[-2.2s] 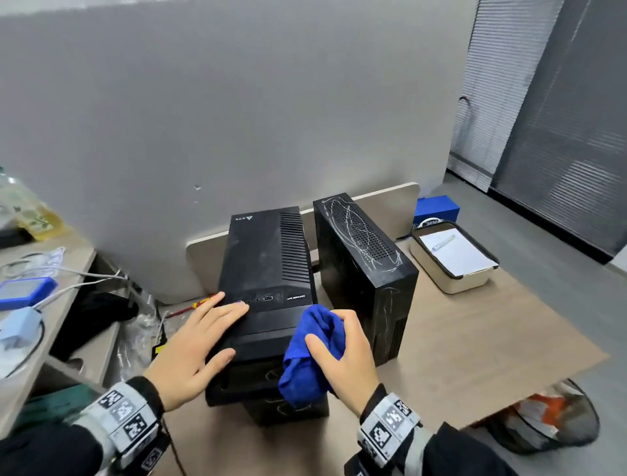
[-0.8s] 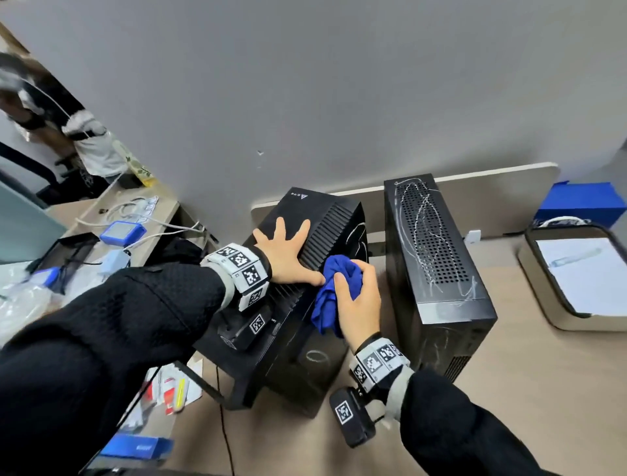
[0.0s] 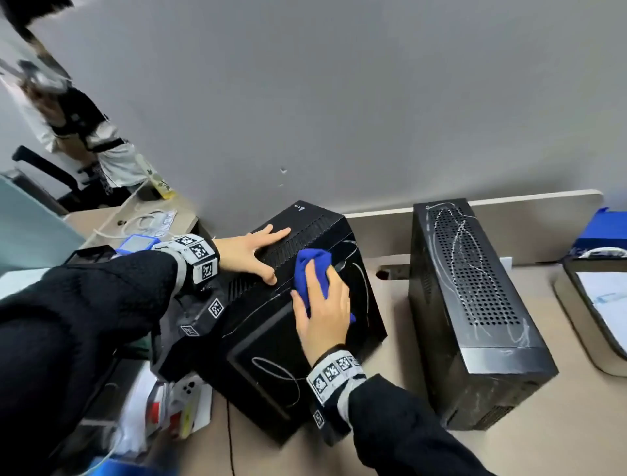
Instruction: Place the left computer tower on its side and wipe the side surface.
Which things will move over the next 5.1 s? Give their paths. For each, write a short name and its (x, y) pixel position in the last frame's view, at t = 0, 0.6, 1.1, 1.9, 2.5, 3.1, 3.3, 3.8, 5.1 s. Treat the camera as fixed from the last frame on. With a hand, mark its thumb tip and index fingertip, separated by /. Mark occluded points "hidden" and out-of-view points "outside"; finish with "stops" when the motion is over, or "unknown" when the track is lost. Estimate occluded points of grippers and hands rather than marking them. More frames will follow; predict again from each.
large black computer tower with handle: (279, 319) (275, 318) (272, 313) (271, 314) (265, 317) (270, 313) (266, 312) (268, 308) (273, 311)
blue cloth: (312, 273) (328, 280) (256, 297) (244, 324) (283, 280) (253, 303) (285, 289) (263, 266) (328, 273)
left hand: (278, 287)/(291, 230) (277, 281)/(289, 232) (253, 275)/(269, 235) (251, 269)/(264, 232) (255, 271)/(267, 235) (252, 267)/(264, 232) (251, 266)/(262, 231) (246, 258)/(257, 226) (269, 264)/(263, 226)
right hand: (296, 293)/(310, 264) (329, 310)/(325, 277) (251, 318)/(253, 300) (248, 321)/(245, 305) (292, 266)/(304, 253) (254, 303)/(258, 282) (289, 272)/(293, 260) (267, 286)/(275, 277) (338, 257)/(349, 245)

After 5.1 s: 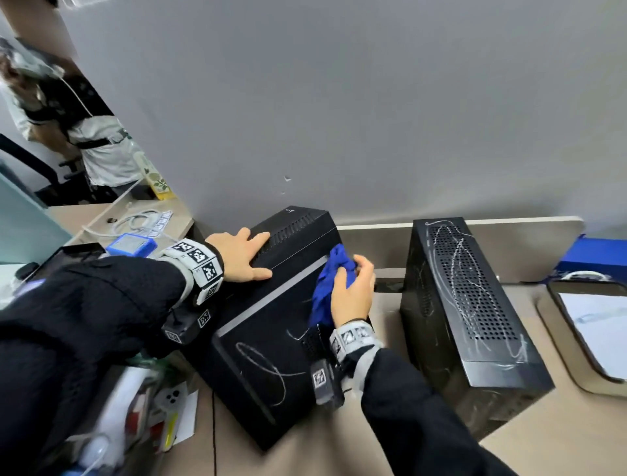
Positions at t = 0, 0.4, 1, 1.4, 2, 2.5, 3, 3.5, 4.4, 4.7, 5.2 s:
blue cloth: (330, 283) (343, 274) (336, 267) (330, 272) (311, 292) (321, 314) (298, 286) (279, 304) (239, 304) (235, 363) (290, 369)
left hand: (273, 271)/(268, 232) (266, 264)/(269, 227) (263, 263)/(267, 227) (262, 260)/(264, 226) (264, 263)/(267, 227) (264, 262)/(266, 226) (265, 263)/(266, 227) (265, 260)/(266, 224) (238, 285)/(244, 238) (240, 285)/(244, 237) (241, 291)/(242, 235)
right hand: (341, 267)/(352, 255) (342, 285)/(342, 271) (341, 270)/(341, 253) (335, 275)/(335, 264) (310, 296)/(316, 279) (325, 314)/(331, 296) (296, 291)/(302, 277) (278, 321)/(278, 305) (241, 325)/(235, 304) (249, 377)/(234, 366) (304, 390)/(290, 375)

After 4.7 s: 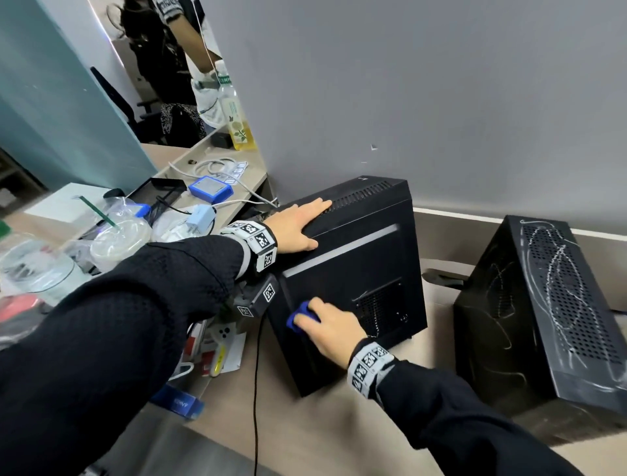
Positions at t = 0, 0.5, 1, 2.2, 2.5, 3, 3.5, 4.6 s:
blue cloth: (300, 316) (346, 335) (364, 294) (381, 310) (376, 366) (363, 366) (363, 358) (353, 335)
left hand: (316, 245)/(328, 199) (316, 251)/(326, 197) (314, 250)/(327, 197) (312, 243)/(323, 194) (313, 244)/(325, 194) (337, 255)/(309, 200) stops
right hand: (310, 332)/(299, 319) (356, 358)/(344, 341) (363, 317)/(356, 299) (388, 312)/(383, 299) (382, 369)/(379, 360) (371, 353)/(370, 343) (369, 355)/(368, 346) (358, 337)/(358, 326)

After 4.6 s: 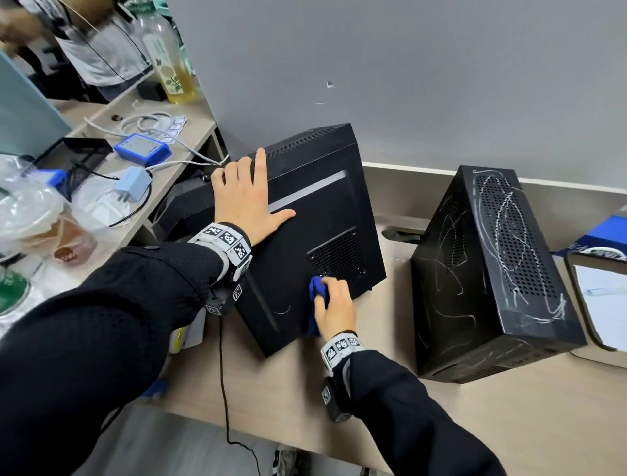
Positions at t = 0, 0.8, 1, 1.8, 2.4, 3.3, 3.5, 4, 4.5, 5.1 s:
large black computer tower with handle: (291, 238) (289, 238) (294, 237) (294, 247) (291, 249) (295, 255) (300, 255) (313, 258) (306, 262) (309, 277)
blue cloth: (315, 296) (272, 301) (256, 338) (248, 323) (241, 296) (338, 222) (378, 245) (394, 247) (383, 160) (406, 187)
left hand: (294, 213)/(256, 154) (293, 213)/(257, 154) (258, 206)/(259, 151) (242, 195)/(252, 173) (240, 189)/(252, 173) (276, 199)/(257, 184) (276, 197)/(259, 181) (295, 201)/(268, 185) (296, 221)/(280, 193) (291, 273)/(313, 210)
right hand: (320, 297)/(320, 286) (275, 320)/(272, 302) (270, 370)/(255, 345) (258, 356)/(255, 331) (249, 312)/(247, 299) (355, 200)/(358, 189) (400, 227)/(400, 227) (406, 232)/(400, 234) (389, 149)/(392, 149) (408, 178)/(415, 178)

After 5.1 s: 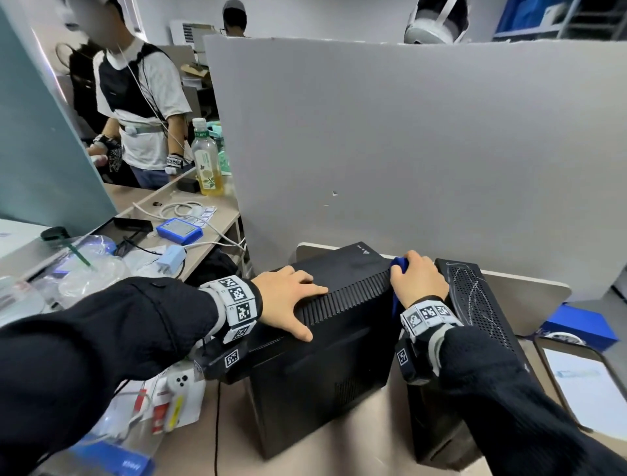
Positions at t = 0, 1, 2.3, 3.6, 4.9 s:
large black computer tower with handle: (323, 343) (299, 349) (285, 355) (312, 334) (326, 351)
blue cloth: (398, 273) (194, 301) (249, 314) (307, 270) (333, 295)
left hand: (312, 337)/(328, 287) (201, 302)/(200, 295) (256, 311)/(255, 297) (309, 280)/(305, 258) (337, 315)/(327, 272)
right hand: (399, 266)/(404, 266) (176, 390)/(197, 380) (280, 311)/(270, 287) (294, 231)/(291, 227) (303, 258)/(299, 236)

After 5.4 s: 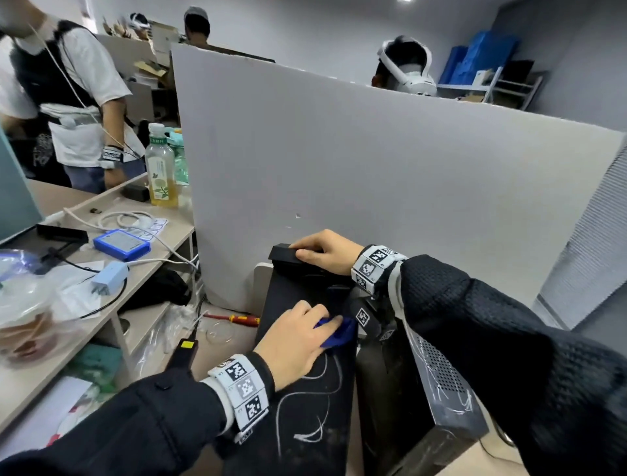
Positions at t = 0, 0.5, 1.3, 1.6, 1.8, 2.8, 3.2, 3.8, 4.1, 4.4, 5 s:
large black computer tower with handle: (306, 368) (312, 364) (316, 369) (306, 369) (305, 359) (306, 366) (300, 355) (310, 355) (314, 350) (309, 354) (302, 351)
blue cloth: (338, 332) (306, 312) (324, 295) (280, 296) (314, 318) (296, 378) (293, 377) (303, 426) (317, 374) (304, 410) (311, 392)
left hand: (324, 348)/(337, 320) (330, 356)/(356, 323) (300, 314)/(312, 292) (337, 332)/(324, 285) (372, 378)/(364, 319) (297, 405)/(315, 362) (292, 414)/(310, 371) (300, 467)/(326, 421) (321, 411)/(329, 368) (303, 439)/(323, 395) (309, 451)/(325, 401)
right hand: (300, 254)/(293, 251) (304, 257)/(310, 258) (334, 281)/(313, 259) (327, 273)/(311, 253) (328, 267)/(313, 249) (336, 267)/(319, 250) (315, 260)/(308, 244) (330, 261)/(322, 246) (335, 262)/(327, 247) (331, 262)/(323, 247) (325, 261)/(317, 245)

